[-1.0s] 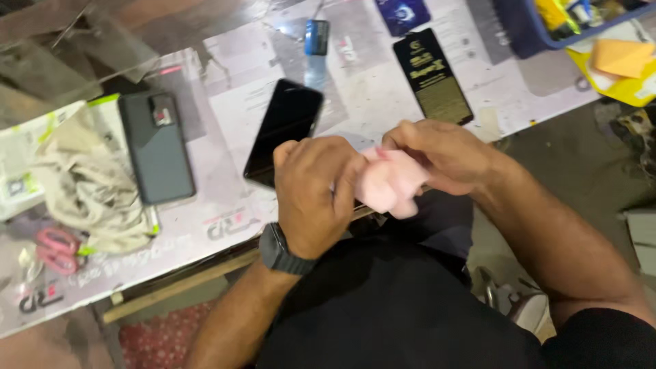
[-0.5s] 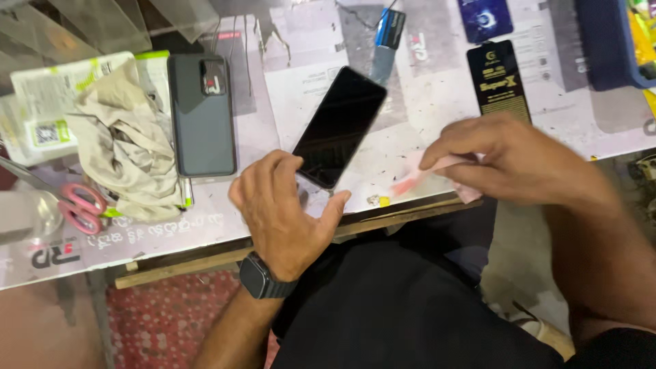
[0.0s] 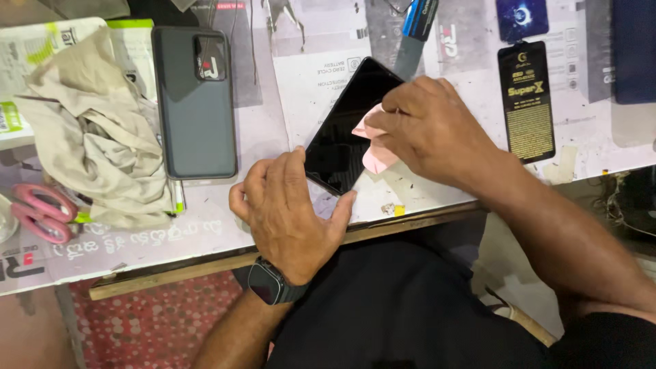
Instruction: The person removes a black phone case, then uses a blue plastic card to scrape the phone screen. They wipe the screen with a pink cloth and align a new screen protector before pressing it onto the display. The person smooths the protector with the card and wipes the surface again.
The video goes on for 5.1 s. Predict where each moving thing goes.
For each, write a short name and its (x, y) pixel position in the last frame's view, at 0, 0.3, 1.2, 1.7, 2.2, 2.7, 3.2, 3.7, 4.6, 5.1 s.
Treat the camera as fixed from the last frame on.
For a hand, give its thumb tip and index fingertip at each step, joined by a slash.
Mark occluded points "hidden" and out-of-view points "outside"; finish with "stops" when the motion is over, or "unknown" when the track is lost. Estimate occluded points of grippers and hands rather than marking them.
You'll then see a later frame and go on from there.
pink cloth: (377, 138) (385, 132) (395, 135) (364, 175) (370, 171) (418, 171) (355, 127) (342, 99) (333, 113) (326, 128)
right hand: (380, 142)/(372, 123) (391, 127)/(383, 116) (384, 144)/(383, 142) (372, 167)/(374, 163) (382, 186)/(374, 169) (405, 123)/(398, 115) (384, 208)/(370, 126) (364, 212)/(345, 105) (358, 223)/(343, 106) (352, 215)/(342, 110)

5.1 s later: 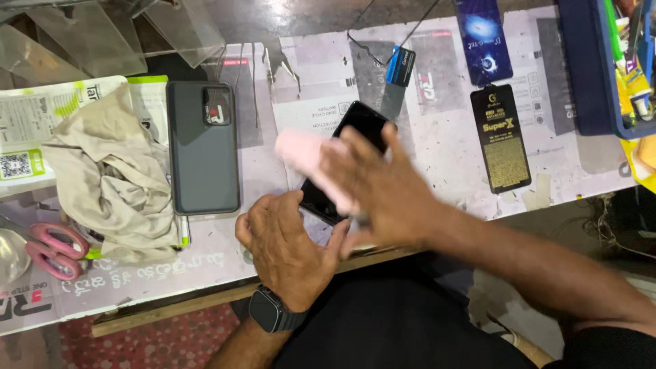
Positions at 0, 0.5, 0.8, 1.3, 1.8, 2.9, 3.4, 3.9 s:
pink cloth: (316, 166) (359, 125) (343, 161) (349, 142) (340, 126) (351, 113) (340, 160) (323, 176)
left hand: (343, 226)/(298, 190) (345, 225)/(304, 190) (347, 224)/(303, 188) (345, 221)/(300, 186) (346, 221)/(302, 187) (347, 220)/(304, 186) (350, 218)/(301, 184) (343, 212)/(275, 173)
right hand: (343, 244)/(329, 150) (366, 212)/(370, 122) (367, 211)/(355, 162) (365, 148)/(351, 131) (349, 204)/(344, 114) (356, 197)/(360, 100) (361, 243)/(342, 141) (341, 254)/(322, 169)

